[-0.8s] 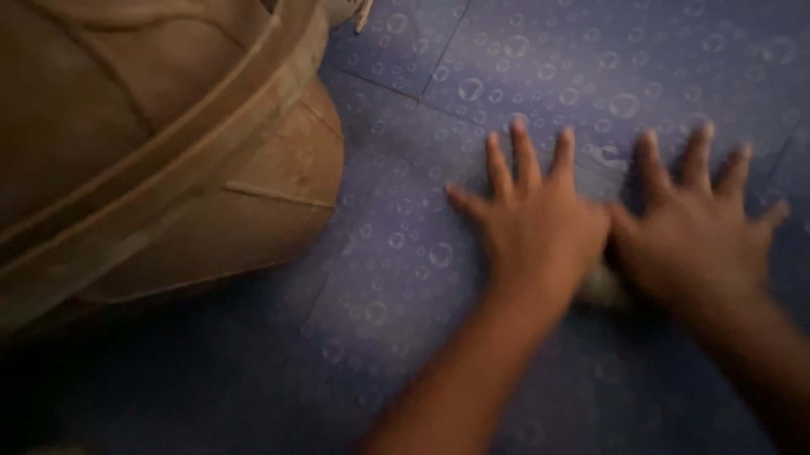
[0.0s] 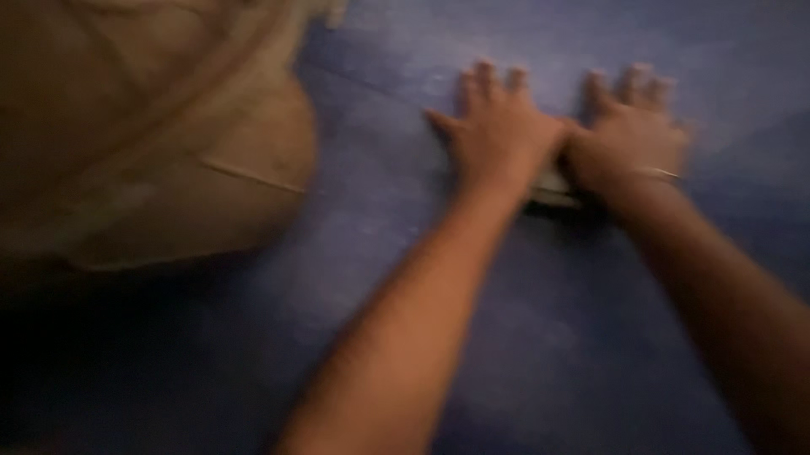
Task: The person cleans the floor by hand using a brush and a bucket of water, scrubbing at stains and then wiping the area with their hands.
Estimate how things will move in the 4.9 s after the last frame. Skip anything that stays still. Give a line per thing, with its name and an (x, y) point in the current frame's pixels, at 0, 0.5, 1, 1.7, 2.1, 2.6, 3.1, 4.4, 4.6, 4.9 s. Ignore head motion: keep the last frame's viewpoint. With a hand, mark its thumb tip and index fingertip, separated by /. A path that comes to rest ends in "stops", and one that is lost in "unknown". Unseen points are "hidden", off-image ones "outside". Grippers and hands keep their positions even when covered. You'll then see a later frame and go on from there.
scrub brush: (559, 179) (554, 114) (610, 134) (549, 111) (545, 303) (546, 239) (548, 141) (556, 124) (562, 206) (560, 168)
right hand: (564, 124)/(599, 69) (581, 237)/(608, 184) (544, 73)/(563, 37) (567, 59)/(587, 21) (549, 216)/(574, 158) (554, 160)/(577, 103) (551, 82)/(584, 25) (592, 46)/(605, 59) (583, 148)/(598, 165) (583, 101)/(599, 118)

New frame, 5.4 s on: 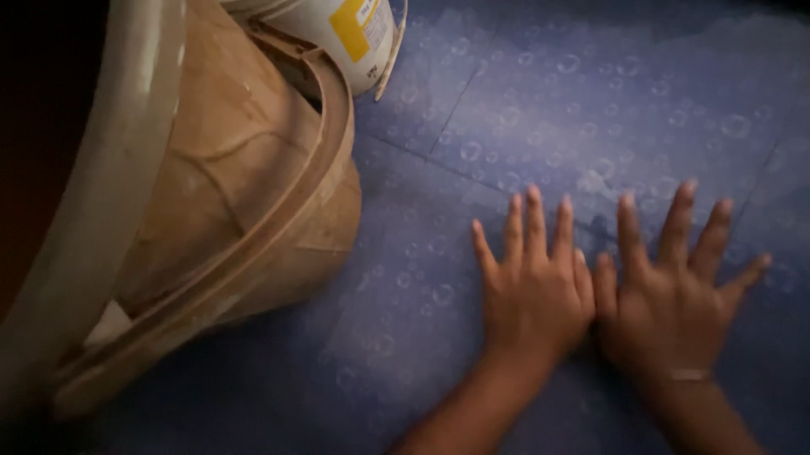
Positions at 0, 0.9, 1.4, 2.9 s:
scrub brush: (592, 335) (579, 213) (572, 291) (579, 227)
left hand: (580, 246)/(558, 194) (575, 143)/(555, 78) (575, 215)/(534, 154) (584, 178)/(532, 118)
right hand: (601, 253)/(626, 198) (592, 153)/(631, 107) (586, 222)/(622, 174) (577, 182)/(590, 130)

